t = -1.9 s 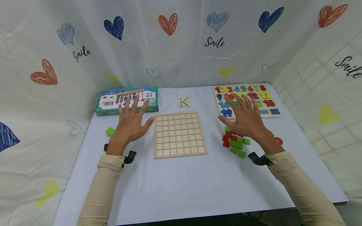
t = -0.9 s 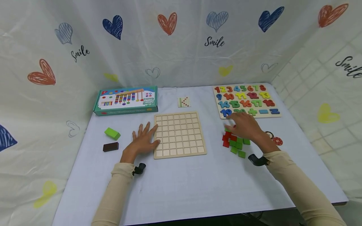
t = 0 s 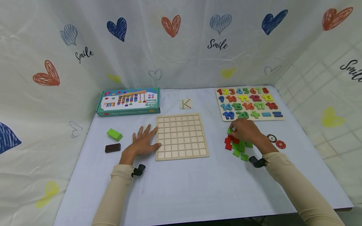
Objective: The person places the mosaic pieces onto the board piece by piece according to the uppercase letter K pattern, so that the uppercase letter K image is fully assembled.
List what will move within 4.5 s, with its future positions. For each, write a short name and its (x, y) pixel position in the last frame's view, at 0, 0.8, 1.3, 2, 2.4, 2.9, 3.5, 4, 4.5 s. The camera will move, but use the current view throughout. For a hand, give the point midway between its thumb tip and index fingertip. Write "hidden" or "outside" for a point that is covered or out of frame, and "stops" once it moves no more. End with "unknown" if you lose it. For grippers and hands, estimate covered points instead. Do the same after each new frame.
green square mosaic tile: (230, 132) (222, 130) (194, 120) (166, 118) stops
right hand: (235, 133) (226, 129) (197, 121) (172, 116) (171, 118) (171, 120) (177, 118) (209, 125) (246, 136)

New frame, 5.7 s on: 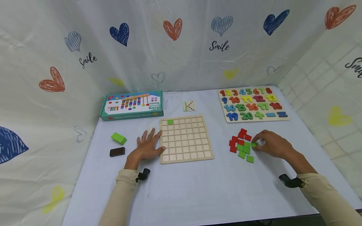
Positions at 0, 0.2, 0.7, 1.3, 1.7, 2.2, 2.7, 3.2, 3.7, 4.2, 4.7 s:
green square mosaic tile: (255, 145) (254, 145) (255, 145) (222, 134) (192, 131) (170, 126) stops
right hand: (258, 148) (259, 148) (260, 146) (226, 136) (197, 130) (176, 126) (175, 126) (175, 126) (176, 126) (188, 124) (220, 130)

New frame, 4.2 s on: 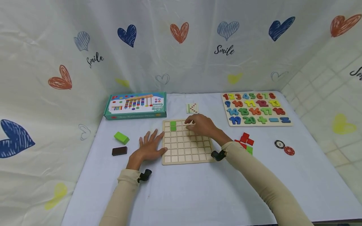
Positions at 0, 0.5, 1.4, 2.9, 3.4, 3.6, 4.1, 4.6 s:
green square mosaic tile: (250, 148) (250, 148) (249, 149) (250, 149) (246, 143) (235, 140) (206, 135) (181, 134)
right hand: (190, 126) (223, 133) (254, 153) (254, 151) (250, 144) (241, 141) (211, 135) (185, 133)

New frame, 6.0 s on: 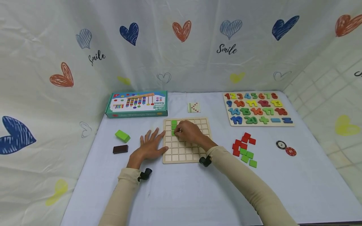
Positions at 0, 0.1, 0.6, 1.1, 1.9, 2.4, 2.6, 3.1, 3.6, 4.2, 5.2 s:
green square mosaic tile: (250, 154) (250, 154) (250, 154) (250, 155) (250, 155) (249, 155) (249, 155) (251, 153) (251, 149) (218, 137) (174, 138)
right hand: (180, 135) (180, 134) (184, 132) (212, 134) (254, 158) (254, 158) (253, 158) (256, 156) (257, 150) (224, 138) (180, 138)

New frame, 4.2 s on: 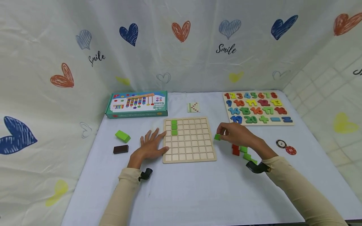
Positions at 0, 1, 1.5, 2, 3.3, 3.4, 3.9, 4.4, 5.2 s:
green square mosaic tile: (218, 137) (175, 138) stops
right hand: (223, 137) (180, 137) (180, 139) (181, 138) (246, 147) (250, 151) (248, 152) (248, 152) (249, 147)

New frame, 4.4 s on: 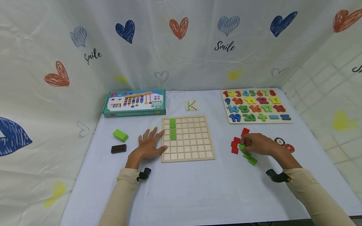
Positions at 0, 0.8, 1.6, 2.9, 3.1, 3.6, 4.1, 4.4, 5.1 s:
green square mosaic tile: (242, 147) (242, 143) (190, 139) (173, 143) stops
right hand: (247, 150) (248, 145) (196, 140) (178, 143) (178, 144) (180, 142) (200, 138) (221, 141) (250, 156)

